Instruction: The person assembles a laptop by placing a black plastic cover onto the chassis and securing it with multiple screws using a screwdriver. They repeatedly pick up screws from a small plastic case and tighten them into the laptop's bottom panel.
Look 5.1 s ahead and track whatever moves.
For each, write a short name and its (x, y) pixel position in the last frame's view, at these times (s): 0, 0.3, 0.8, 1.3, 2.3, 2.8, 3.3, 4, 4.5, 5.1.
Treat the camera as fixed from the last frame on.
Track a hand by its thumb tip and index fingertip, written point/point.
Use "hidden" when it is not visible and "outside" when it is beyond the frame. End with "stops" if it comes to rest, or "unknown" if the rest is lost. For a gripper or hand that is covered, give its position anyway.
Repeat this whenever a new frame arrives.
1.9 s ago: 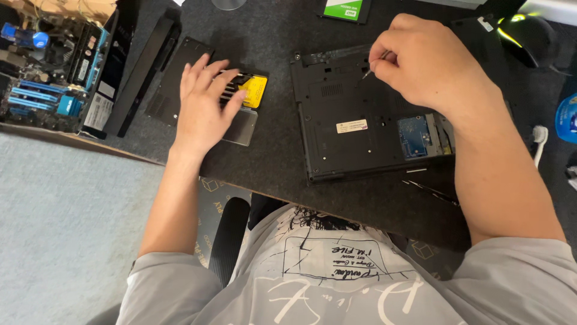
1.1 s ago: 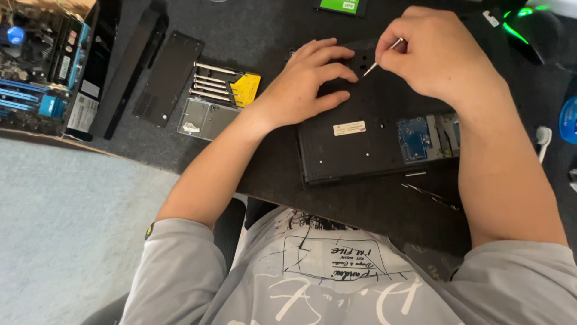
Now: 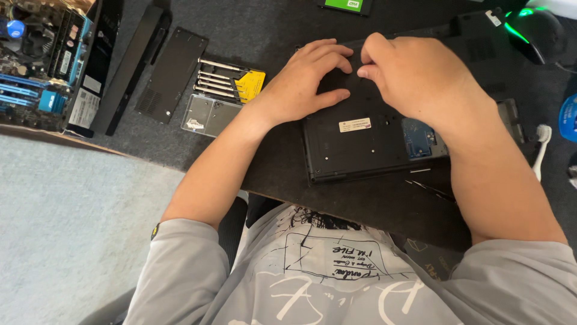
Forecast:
silver precision screwdriver: hidden hidden hidden hidden hidden hidden (323, 41) (222, 68) stops
left hand: (345, 95)/(348, 75) (346, 96)/(350, 74) (346, 96)/(349, 74) (345, 99)/(350, 75) (343, 101)/(349, 75) (344, 100)/(350, 74) (335, 53)/(342, 47) (223, 69)/(229, 63) (223, 72)/(225, 70) (186, 58)/(193, 50)
right hand: (366, 68)/(382, 67) (354, 69)/(379, 65) (359, 74)/(370, 72) (375, 70)/(376, 69) (368, 71)/(388, 68) (371, 71)/(393, 69) (348, 41)/(351, 63) (337, 79)/(329, 72) (333, 85)/(326, 81) (335, 86)/(328, 83)

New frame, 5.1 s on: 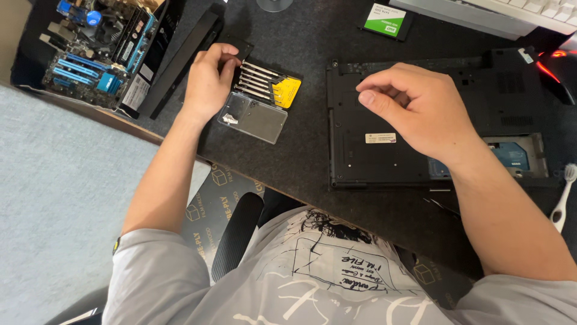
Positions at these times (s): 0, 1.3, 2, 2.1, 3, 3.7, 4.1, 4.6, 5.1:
left hand: (231, 60)/(238, 54) (251, 76)/(247, 62) (250, 78)/(243, 70) (251, 78)/(244, 72) (256, 87)/(272, 77) (240, 89)/(258, 82) (266, 97)/(272, 95) (266, 101)/(273, 98) (261, 105)/(263, 96)
right hand: (365, 97)/(359, 93) (363, 100)/(358, 97) (360, 103)/(355, 99) (361, 103)/(356, 101) (361, 105)/(354, 103) (357, 108)/(351, 106) (348, 112)/(344, 112) (347, 110)/(344, 111) (348, 109)/(344, 107)

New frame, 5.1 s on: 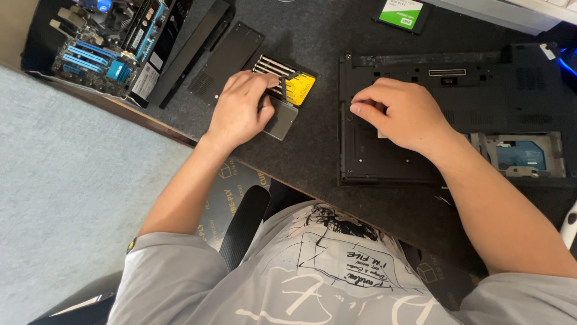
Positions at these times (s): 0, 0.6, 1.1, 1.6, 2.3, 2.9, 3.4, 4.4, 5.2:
silver precision screwdriver: hidden hidden hidden (413, 15) (450, 48) (412, 74) (407, 76) hidden hidden
left hand: (270, 97)/(272, 88) (280, 81)/(291, 84) (279, 74)/(285, 76) outside (407, 55)/(407, 57) (394, 107)/(398, 88) (394, 107)/(396, 89) (393, 92)/(403, 83) (401, 83)/(403, 83)
right hand: (359, 103)/(355, 100) (354, 107)/(351, 105) (353, 106)/(349, 106) (425, 42)/(417, 37) (431, 40)/(444, 46) (410, 68)/(422, 73) (405, 72)/(418, 78) (388, 73)/(435, 92) (414, 74)/(428, 76)

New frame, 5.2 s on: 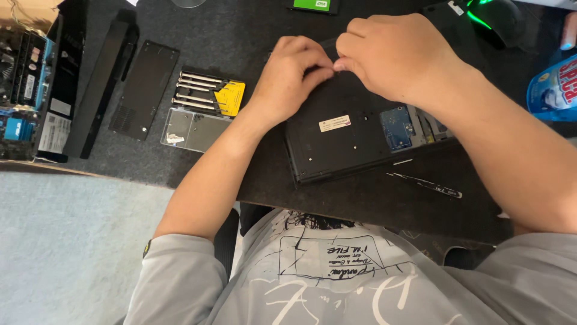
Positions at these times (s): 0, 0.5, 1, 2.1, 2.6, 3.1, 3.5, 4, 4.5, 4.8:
silver precision screwdriver: hidden hidden hidden hidden hidden hidden (359, 2) (292, 57) (197, 90) (206, 94)
left hand: (331, 72)/(334, 71) (316, 50)/(321, 47) (309, 43)/(314, 41) (310, 43)/(314, 42) (309, 43)/(312, 45) (316, 57)/(312, 44) (317, 47)/(316, 42) (295, 75)/(302, 61) (195, 90)/(197, 88) (203, 88)/(209, 91)
right hand: (342, 60)/(356, 58) (333, 71)/(356, 60) (328, 71)/(355, 62) (331, 70)/(355, 73) (333, 66)/(358, 65) (333, 62)/(360, 64) outside/(373, 24) (333, 120)/(326, 111) (321, 164)/(321, 165) (321, 164)/(321, 164)

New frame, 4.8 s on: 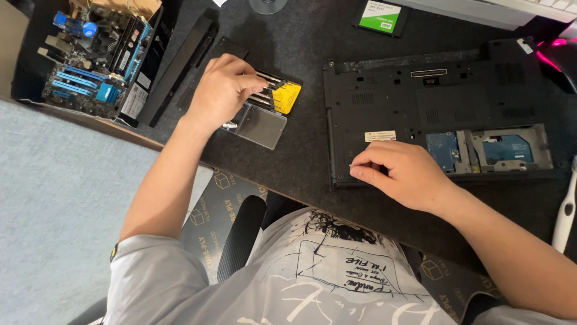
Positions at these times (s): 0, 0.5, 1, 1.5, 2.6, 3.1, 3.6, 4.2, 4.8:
left hand: (261, 84)/(265, 88) (254, 88)/(261, 83) (258, 99)/(256, 96) (261, 103)/(260, 101) (258, 90)/(255, 97) (256, 95)/(256, 87) (256, 106)/(262, 95) (257, 101)/(258, 91) (258, 101)/(262, 96)
right hand: (355, 170)/(355, 172) (356, 169)/(354, 172) (371, 168)/(367, 169) (405, 154)/(398, 150) (500, 121)/(488, 121) (526, 121)/(513, 112) (546, 122)/(528, 111) outside/(554, 116) (525, 141)/(527, 133)

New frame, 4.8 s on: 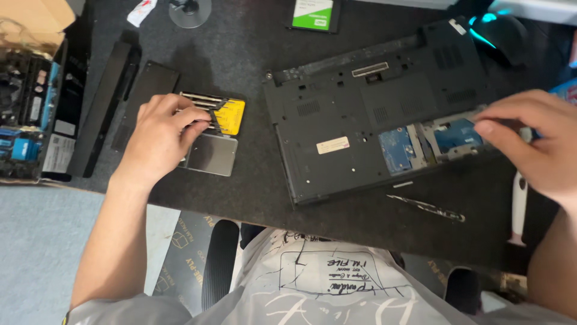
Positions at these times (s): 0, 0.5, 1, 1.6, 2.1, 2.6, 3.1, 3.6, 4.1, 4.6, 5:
black plastic laptop cover panel: (146, 106) (146, 106) (142, 116) (209, 106) (453, 150) (460, 141) (458, 147) (439, 147) stops
left hand: (204, 125)/(208, 118) (292, 209)/(283, 167) (158, 147)/(118, 127) (200, 154)/(164, 116) (396, 182)/(401, 139) (404, 175)/(403, 129) (371, 194)/(383, 112) (351, 194)/(333, 134) (353, 193)/(344, 156) (363, 203)/(365, 163) (365, 205)/(368, 165)
right hand: (477, 125)/(478, 116) (444, 164)/(480, 109) (422, 181)/(466, 142) (464, 186)/(501, 145) (468, 199)/(527, 111) (479, 178)/(527, 103) (483, 177)/(517, 115) (462, 176)/(494, 115) (461, 176)/(489, 117) (460, 176)/(486, 123) (461, 178)/(483, 127)

